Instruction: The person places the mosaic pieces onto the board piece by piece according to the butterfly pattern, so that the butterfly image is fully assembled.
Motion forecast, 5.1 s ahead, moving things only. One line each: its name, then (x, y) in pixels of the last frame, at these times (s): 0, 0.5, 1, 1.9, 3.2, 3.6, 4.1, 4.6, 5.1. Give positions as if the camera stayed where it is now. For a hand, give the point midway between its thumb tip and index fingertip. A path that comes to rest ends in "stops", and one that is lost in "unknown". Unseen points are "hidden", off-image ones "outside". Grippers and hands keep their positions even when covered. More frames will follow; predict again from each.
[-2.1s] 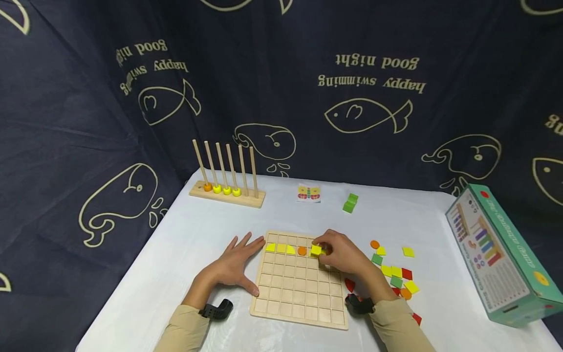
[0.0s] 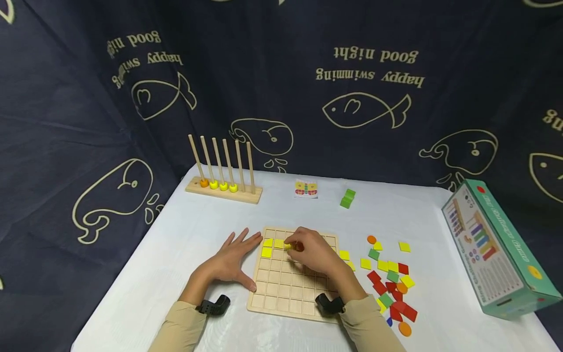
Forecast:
orange round tile: (371, 240) (371, 240) (372, 241) (356, 243) (288, 250) (279, 253) stops
right hand: (286, 250) (333, 240) (369, 245) (357, 245) (287, 251) (279, 255) (286, 254) (320, 255) (340, 254)

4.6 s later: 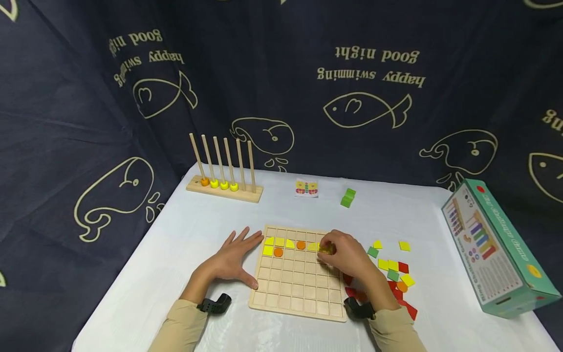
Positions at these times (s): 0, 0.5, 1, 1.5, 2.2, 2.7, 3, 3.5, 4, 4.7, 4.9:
yellow square tile: (345, 253) (345, 252) (346, 251) (342, 248) (308, 247) (292, 250) stops
right hand: (320, 254) (341, 253) (347, 254) (342, 250) (308, 250) (292, 253) (289, 255) (298, 252) (331, 248) (376, 250) (377, 252)

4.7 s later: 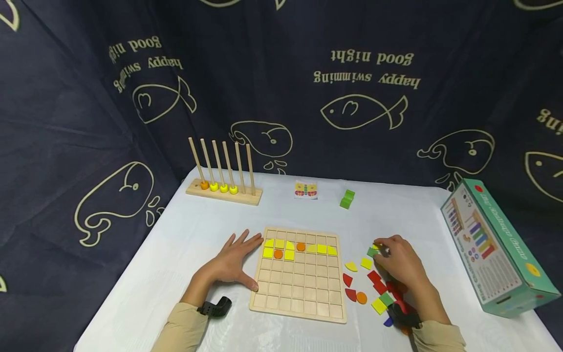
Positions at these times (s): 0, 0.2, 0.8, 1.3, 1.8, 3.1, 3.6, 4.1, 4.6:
green square tile: (371, 252) (373, 252) (371, 255) (357, 253) (333, 254) (300, 256) stops
right hand: (376, 251) (376, 253) (374, 257) (360, 255) (334, 256) (301, 259) (319, 258) (348, 258) (364, 263)

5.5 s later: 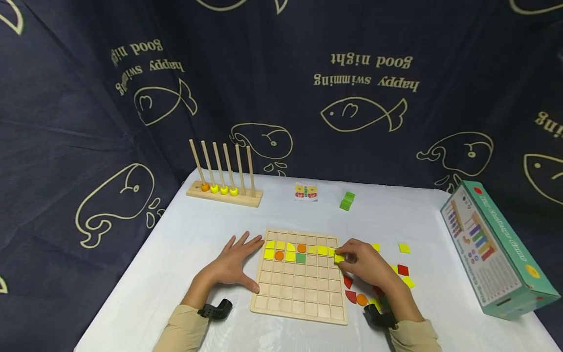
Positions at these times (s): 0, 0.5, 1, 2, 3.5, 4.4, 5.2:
yellow square tile: (339, 258) (317, 258) (311, 260) stops
right hand: (338, 261) (316, 261) (310, 262) (358, 262) (392, 270) (369, 282) (362, 293)

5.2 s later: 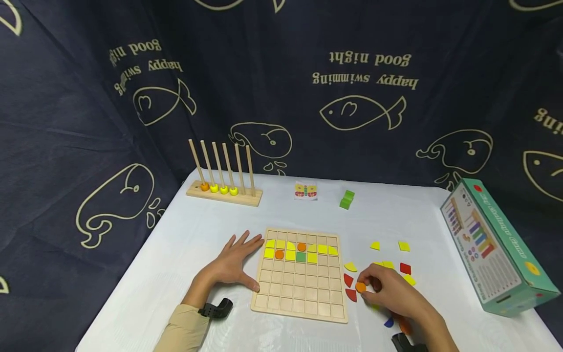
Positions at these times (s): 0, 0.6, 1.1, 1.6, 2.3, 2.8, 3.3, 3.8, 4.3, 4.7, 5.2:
orange round tile: (361, 287) (345, 270) (325, 260) stops
yellow quarter-circle tile: (375, 245) (375, 245) (375, 245) (375, 245) (374, 246) (367, 254) (358, 259) (355, 259) (339, 261) (335, 261) (349, 256)
right hand: (361, 292) (344, 274) (325, 263) (332, 258) (376, 249) (366, 259) (356, 262) (354, 265) (338, 266) (334, 266) (350, 260)

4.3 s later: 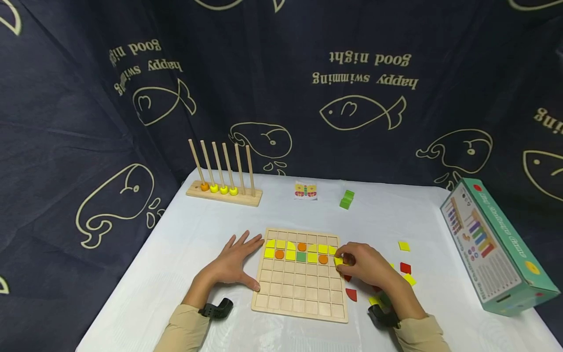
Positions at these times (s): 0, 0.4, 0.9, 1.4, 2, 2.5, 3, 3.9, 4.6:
yellow quarter-circle tile: (339, 261) (335, 261) (349, 256) (349, 255) (349, 255) (349, 255) hidden hidden (348, 256)
yellow square tile: hidden hidden hidden hidden (377, 264) (372, 260) (343, 258) (334, 259) (334, 259)
right hand: (338, 266) (334, 266) (350, 260) (359, 262) (379, 264) (371, 264) (344, 262) (344, 259) (350, 257)

